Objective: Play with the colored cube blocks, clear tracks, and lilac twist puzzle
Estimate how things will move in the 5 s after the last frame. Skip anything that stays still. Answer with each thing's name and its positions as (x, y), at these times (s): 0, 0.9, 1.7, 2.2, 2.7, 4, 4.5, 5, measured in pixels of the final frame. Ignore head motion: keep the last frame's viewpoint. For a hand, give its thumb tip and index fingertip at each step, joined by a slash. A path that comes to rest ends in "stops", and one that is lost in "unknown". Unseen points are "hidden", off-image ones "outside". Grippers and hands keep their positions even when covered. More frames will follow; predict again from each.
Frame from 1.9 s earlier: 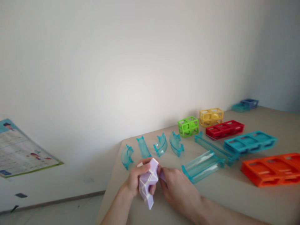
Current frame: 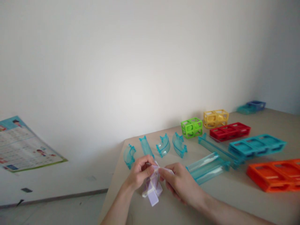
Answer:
lilac twist puzzle: (153, 184) (155, 181) (156, 180) (158, 173) (158, 167) (157, 172) stops
left hand: (154, 167)/(154, 170) (155, 168)/(154, 171) (155, 161)/(161, 162) (154, 165)/(161, 162) (153, 166)/(159, 160) (154, 162)/(159, 158) (155, 164)/(160, 160) (155, 163)/(160, 160)
right hand: (160, 167)/(162, 184) (161, 170)/(164, 183) (162, 169)/(157, 164) (160, 165)/(160, 177) (163, 163)/(161, 176) (159, 168)/(166, 180) stops

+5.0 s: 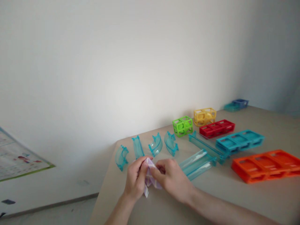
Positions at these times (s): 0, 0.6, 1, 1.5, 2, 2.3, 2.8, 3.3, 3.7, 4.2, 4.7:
lilac twist puzzle: (150, 173) (149, 169) (149, 177) (151, 168) (152, 170) (148, 167) (133, 172) (145, 159) (150, 155) (153, 152) (158, 159)
left hand: (146, 163)/(151, 160) (143, 161)/(149, 158) (148, 161)/(153, 162) (148, 162)/(151, 160) (149, 162)/(152, 158) (142, 158)/(150, 154) (119, 149)/(125, 153) (133, 150)/(136, 153) (131, 152)/(142, 151) (135, 153)/(137, 150) (139, 155)/(142, 153)
right hand: (150, 167)/(158, 181) (148, 170)/(155, 182) (149, 172)/(159, 183) (152, 173)/(160, 184) (153, 175)/(161, 186) (153, 178)/(159, 185) (149, 190)/(143, 166) (149, 171)/(148, 161) (155, 159)/(157, 162) (156, 156)/(158, 156) (167, 148)/(153, 151)

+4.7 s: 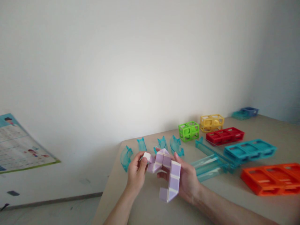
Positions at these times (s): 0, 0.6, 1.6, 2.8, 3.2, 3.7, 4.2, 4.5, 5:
lilac twist puzzle: (164, 162) (167, 176) (169, 180) (166, 185) (165, 185) (168, 172) (151, 152) (154, 153) (151, 160)
left hand: (145, 156)/(147, 155) (147, 159)/(151, 160) (147, 171)/(146, 177) (151, 161)/(145, 176) (155, 167)/(147, 183) (161, 182)/(159, 167) (141, 152)/(143, 153) (150, 157)/(150, 158) (154, 165)/(148, 154)
right hand: (174, 152)/(159, 154) (160, 161)/(157, 173) (160, 165)/(153, 183) (156, 175)/(155, 187) (154, 178)/(156, 190) (165, 149)/(157, 159) (159, 167)/(154, 163) (158, 169)/(157, 165) (158, 173)/(154, 162)

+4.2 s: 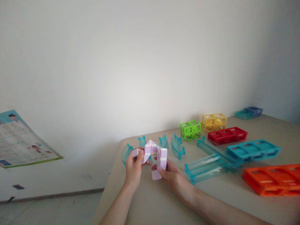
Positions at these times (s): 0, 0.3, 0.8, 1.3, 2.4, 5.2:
lilac twist puzzle: (152, 151) (155, 151) (152, 158) (153, 152) (154, 167) (161, 185)
left hand: (142, 150)/(143, 151) (150, 155)/(150, 156) (154, 163)/(149, 153) (148, 154)/(147, 165) (149, 170)/(153, 160) (127, 153)/(122, 148)
right hand: (159, 165)/(154, 161) (158, 167)/(157, 163) (159, 171)/(155, 160) (156, 171)/(157, 166) (161, 162)/(162, 154) (154, 137)/(154, 132)

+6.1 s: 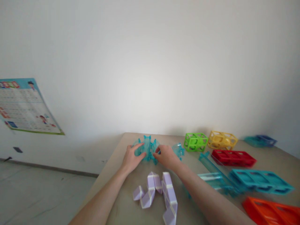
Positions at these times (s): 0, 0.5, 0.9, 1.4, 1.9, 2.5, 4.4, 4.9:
curved clear teal track: (139, 149) (138, 148) (139, 149) (141, 153) (141, 155) (139, 149) (145, 153) (146, 153)
short straight clear teal track: (147, 148) (147, 148) (146, 147) (147, 148) (147, 150) (147, 149) (153, 149) (153, 148)
curved clear teal track: (154, 150) (153, 151) (152, 152) (150, 155) (149, 156) (152, 150) hidden (158, 154)
left hand: (145, 152)/(143, 143) (141, 151)/(142, 143) (140, 151)/(144, 143) (144, 151)/(147, 144) (141, 145)/(148, 147) (141, 150)/(143, 146) (151, 164)/(150, 146) (150, 162)/(151, 144)
right hand: (155, 153)/(155, 154) (157, 154)/(155, 147) unknown

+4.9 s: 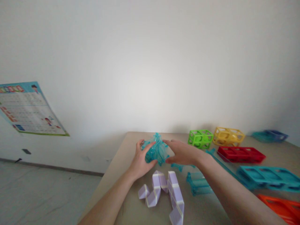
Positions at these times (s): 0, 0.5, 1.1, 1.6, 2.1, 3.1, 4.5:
wide long clear teal track: (201, 183) (203, 179) (194, 175) (194, 175) (193, 172) (197, 160) (142, 138)
long straight clear teal track: (226, 167) (226, 167) hidden hidden (225, 164) (198, 151) (155, 129)
left hand: (154, 161)/(154, 143) (155, 161)/(155, 144) (156, 160)/(155, 144) (155, 159)/(155, 144) (155, 159)/(155, 144) (155, 158)/(155, 144) (149, 149)/(148, 140)
right hand: (168, 161)/(162, 142) (214, 189)/(203, 157) (208, 178)/(214, 176) (213, 180)/(198, 163) (205, 177)/(195, 166) (207, 160)/(210, 160) (157, 139)/(159, 139)

